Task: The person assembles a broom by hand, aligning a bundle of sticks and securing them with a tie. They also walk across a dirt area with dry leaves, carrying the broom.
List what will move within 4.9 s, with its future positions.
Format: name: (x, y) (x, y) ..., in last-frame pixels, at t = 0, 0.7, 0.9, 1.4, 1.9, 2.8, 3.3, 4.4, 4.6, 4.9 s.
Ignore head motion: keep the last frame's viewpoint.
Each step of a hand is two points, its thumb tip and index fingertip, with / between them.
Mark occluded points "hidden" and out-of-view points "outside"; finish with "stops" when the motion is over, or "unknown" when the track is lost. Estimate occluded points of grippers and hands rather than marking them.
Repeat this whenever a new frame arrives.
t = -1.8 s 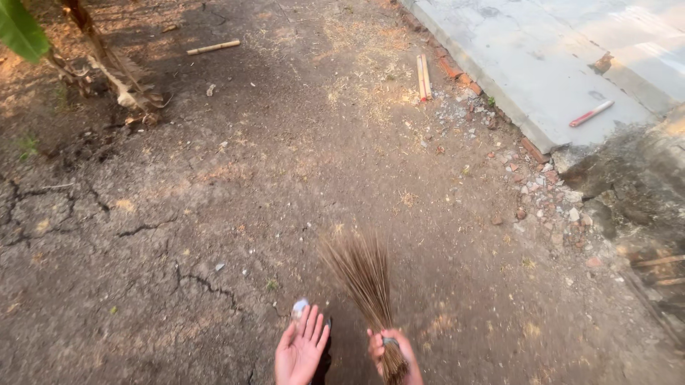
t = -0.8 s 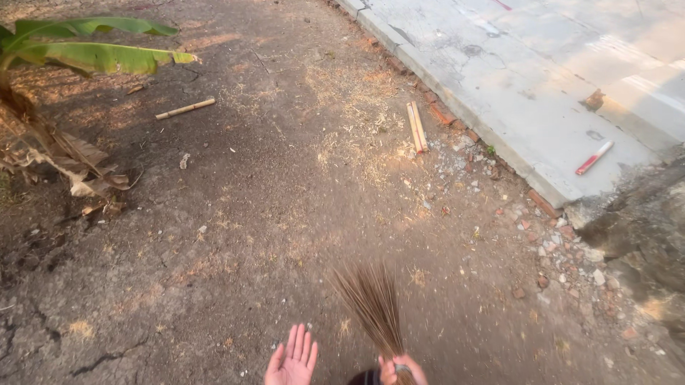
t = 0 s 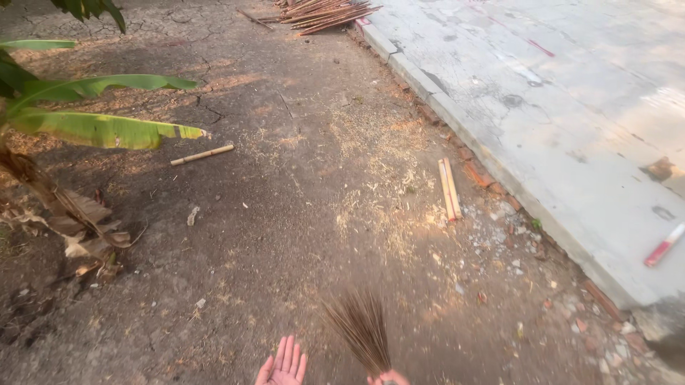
stick broom: (366, 340) (328, 244) (317, 219) (294, 165) (295, 141) (297, 89) (276, 58) (241, 24) (234, 20) (215, 21)
left hand: (271, 355)/(284, 339) (261, 270)/(271, 261) (257, 231)/(267, 227) (232, 169)/(243, 167) (237, 139)/(246, 138) (238, 79)/(245, 81) (229, 47)/(234, 49) (200, 16)/(202, 19) (199, 11)/(201, 14) (189, 18)/(188, 21)
right hand: (379, 366)/(365, 365) (342, 264)/(327, 268) (328, 236)/(315, 240) (301, 181)/(290, 184) (300, 150)/(291, 153) (300, 93)/(295, 98) (279, 59)/(274, 64) (248, 23)/(244, 28) (241, 20)/(237, 25) (224, 21)/(222, 26)

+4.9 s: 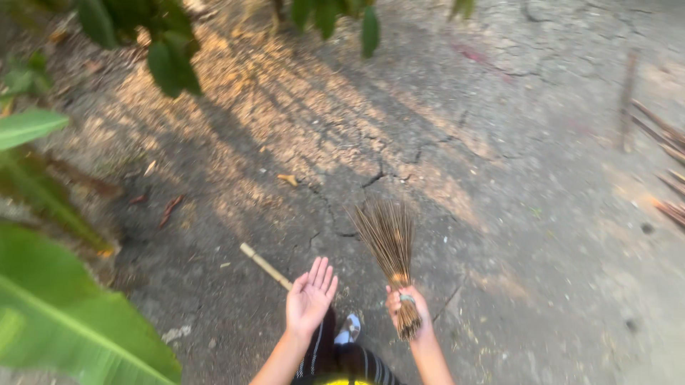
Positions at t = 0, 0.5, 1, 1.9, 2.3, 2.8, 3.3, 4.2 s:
stick broom: (394, 264) (307, 215) (262, 206) (269, 164) (274, 166) (291, 118) (144, 185) (159, 157)
left hand: (307, 274)/(319, 258) (268, 232)/(277, 217) (235, 207)/(242, 196) (239, 178)/(244, 169) (246, 168)/(248, 162) (223, 174)/(224, 167) (140, 203)/(140, 195) (97, 194)/(101, 188)
right hand: (402, 289)/(389, 288) (327, 247)/(321, 253) (280, 222)/(283, 230) (282, 193)/(283, 198) (292, 169)/(293, 174) (283, 152)/(285, 153) (175, 196)/(178, 200) (163, 185)/(164, 186)

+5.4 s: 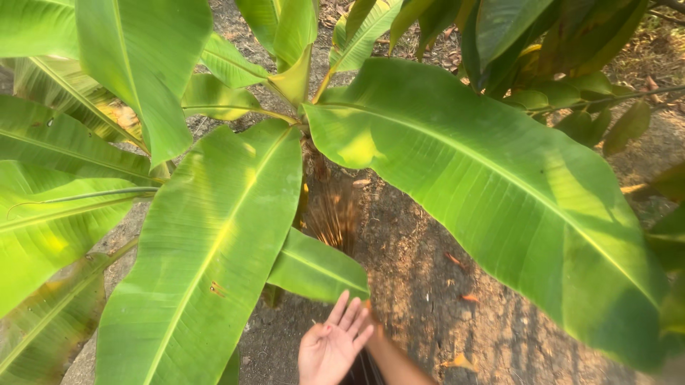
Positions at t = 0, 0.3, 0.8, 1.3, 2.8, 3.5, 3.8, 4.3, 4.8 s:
stick broom: (337, 230) (368, 238) (349, 220) (373, 240) (379, 252) (403, 295) (417, 296) (441, 300) (449, 312)
left hand: (329, 324)/(348, 290) (316, 283)/(327, 253) (300, 280)/(309, 254) (304, 276)/(315, 249) (296, 293)/(307, 262) (330, 292)/(344, 263) (365, 296)/(382, 272) (389, 304)/(405, 284) (402, 338)/(419, 318)
right hand: (345, 287)/(339, 287) (346, 262)/(341, 265) (350, 245)/(349, 246) (348, 267)/(348, 265) (349, 273)/(346, 274) (380, 316)/(373, 318) (389, 307)/(379, 311) (430, 306)/(423, 308) (405, 335)/(394, 321)

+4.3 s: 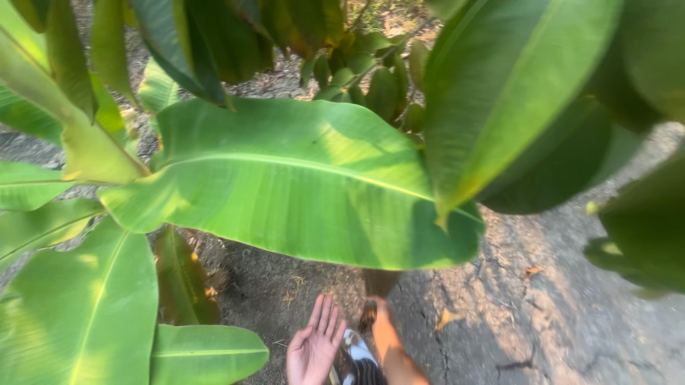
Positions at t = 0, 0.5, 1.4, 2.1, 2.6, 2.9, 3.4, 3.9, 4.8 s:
stick broom: (378, 287) (387, 293) (487, 363) outside outside outside outside (469, 383) (523, 322)
left hand: (310, 327)/(322, 297) (338, 350)/(350, 319) outside/(398, 375) outside outside outside outside outside (528, 366)/(522, 333)
right hand: (371, 298)/(367, 304) (360, 339)/(346, 333) outside outside outside outside outside outside (507, 376)/(508, 366)

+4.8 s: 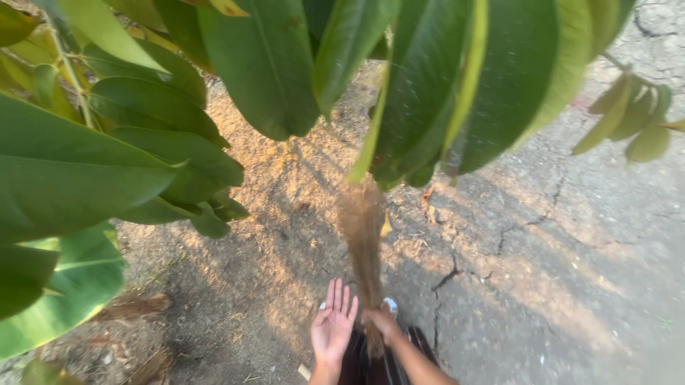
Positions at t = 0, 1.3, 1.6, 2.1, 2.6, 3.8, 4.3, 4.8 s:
stick broom: (365, 262) (310, 245) (437, 230) (411, 233) (489, 257) (495, 202) (428, 231) (597, 242)
left hand: (329, 309)/(332, 281) (323, 265)/(337, 243) (361, 260)/(372, 242) (399, 251)/(409, 231) (412, 250)/(419, 232) (391, 255)/(396, 236) (440, 242)/(446, 225) (494, 257)/(502, 242)
right hand: (360, 315)/(371, 303) (335, 268)/(335, 273) (413, 248)/(410, 252) (397, 280)/(395, 279) (457, 287)/(456, 293) (460, 220)/(459, 222) (447, 280)/(440, 283) (576, 281)/(579, 281)

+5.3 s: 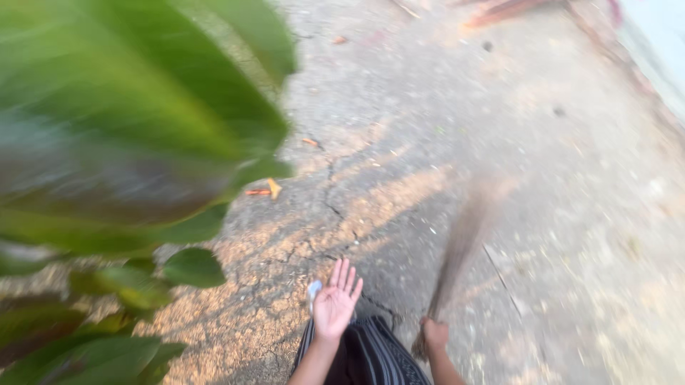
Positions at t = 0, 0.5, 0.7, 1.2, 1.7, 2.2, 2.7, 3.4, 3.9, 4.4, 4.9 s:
stick broom: (456, 262) (472, 307) (406, 224) (437, 171) (454, 223) (430, 135) (581, 172) (641, 156) (682, 130) outside (645, 126)
left hand: (336, 286)/(339, 260) (380, 247)/(391, 229) (381, 219)/(392, 204) (398, 177)/(407, 169) (410, 176)/(419, 168) (440, 161)/(447, 154) (531, 160)/(538, 155) (597, 151)/(605, 155) (656, 116)/(666, 123) (654, 131)/(649, 144) (626, 156)/(618, 159)
right hand: (422, 316)/(427, 321) (423, 303)/(428, 307) (376, 256)/(382, 252) (415, 236)/(421, 236) (418, 242)/(423, 247) (426, 212)/(433, 207) (546, 208)/(534, 211) (612, 183)/(592, 186) (679, 134)/(661, 142) (668, 133)/(641, 143) (616, 185)/(606, 188)

